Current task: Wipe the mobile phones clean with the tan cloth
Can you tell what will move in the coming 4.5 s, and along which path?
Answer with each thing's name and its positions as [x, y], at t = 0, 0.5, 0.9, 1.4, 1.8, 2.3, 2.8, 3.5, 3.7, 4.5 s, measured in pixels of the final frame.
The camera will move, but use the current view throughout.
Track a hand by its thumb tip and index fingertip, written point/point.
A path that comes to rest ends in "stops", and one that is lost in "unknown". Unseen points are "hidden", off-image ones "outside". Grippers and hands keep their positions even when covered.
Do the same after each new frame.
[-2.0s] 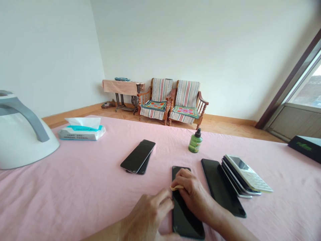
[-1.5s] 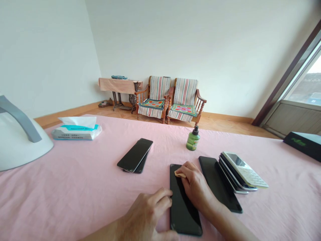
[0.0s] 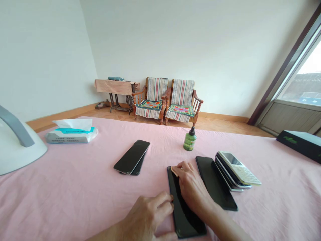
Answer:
tan cloth: [175, 171] [175, 171] [171, 171] [174, 172] [180, 172] [184, 179] [188, 182] [174, 184] [181, 180] [175, 181]
right hand: [184, 177]/[174, 178] [183, 177]/[171, 175] [180, 178]/[168, 176] [183, 179]/[171, 179] [188, 180]/[178, 182] [193, 185]/[183, 188] [195, 187]/[186, 191] [186, 192]/[172, 192] [187, 188]/[176, 190] [185, 188]/[172, 187]

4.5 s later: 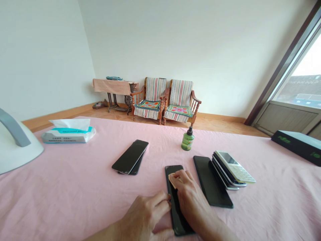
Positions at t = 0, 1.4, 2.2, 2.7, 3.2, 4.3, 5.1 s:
tan cloth: [173, 180] [172, 188] [175, 201] [176, 210] [179, 221] [194, 236] [183, 205]
black smartphone with blue edge: [180, 199] [179, 200] [180, 198] [180, 199] [180, 198] [183, 196] [171, 190]
left hand: [170, 236]/[176, 214] [161, 204]/[172, 207] [162, 192]/[174, 184] [163, 191]/[173, 184] [160, 193]/[173, 185] [159, 192]/[173, 185] [161, 229]/[167, 199]
right hand: [182, 187]/[170, 186] [183, 194]/[171, 201] [184, 203]/[174, 216] [185, 208]/[177, 222] [195, 226]/[181, 238] [202, 235]/outside [188, 207]/[174, 208]

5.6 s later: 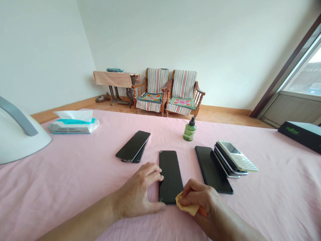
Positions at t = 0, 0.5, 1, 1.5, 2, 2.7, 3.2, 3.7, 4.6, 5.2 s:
tan cloth: [188, 206] [184, 187] [184, 187] [173, 155] [177, 197] [168, 179] [166, 180] [178, 197] [186, 202] [189, 188]
left hand: [162, 209]/[166, 183] [163, 210]/[165, 183] [163, 213]/[165, 183] [167, 214]/[166, 183] [165, 209]/[165, 170] [167, 207]/[166, 168] [166, 206]/[166, 170] [165, 206]/[165, 169] [164, 205]/[166, 170] [162, 207]/[168, 170]
right hand: [186, 204]/[180, 214] [186, 186]/[180, 194] [185, 185]/[181, 195] [176, 157]/[169, 160] [181, 194]/[168, 200] [175, 182]/[162, 186] [172, 181]/[160, 186] [187, 200]/[170, 204] [186, 203]/[178, 213] [193, 194]/[181, 197]

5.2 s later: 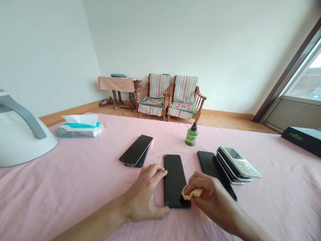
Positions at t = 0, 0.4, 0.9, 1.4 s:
tan cloth: [193, 194] [195, 197] [187, 197] [200, 165]
black smartphone with blue edge: [176, 179] [175, 180] [169, 175] [176, 180]
left hand: [166, 213]/[171, 175] [169, 211]/[176, 186] [164, 192]/[173, 180] [164, 191]/[169, 193]
right hand: [197, 201]/[185, 203] [185, 186]/[183, 187] [181, 186]/[179, 188] [196, 159]/[192, 159]

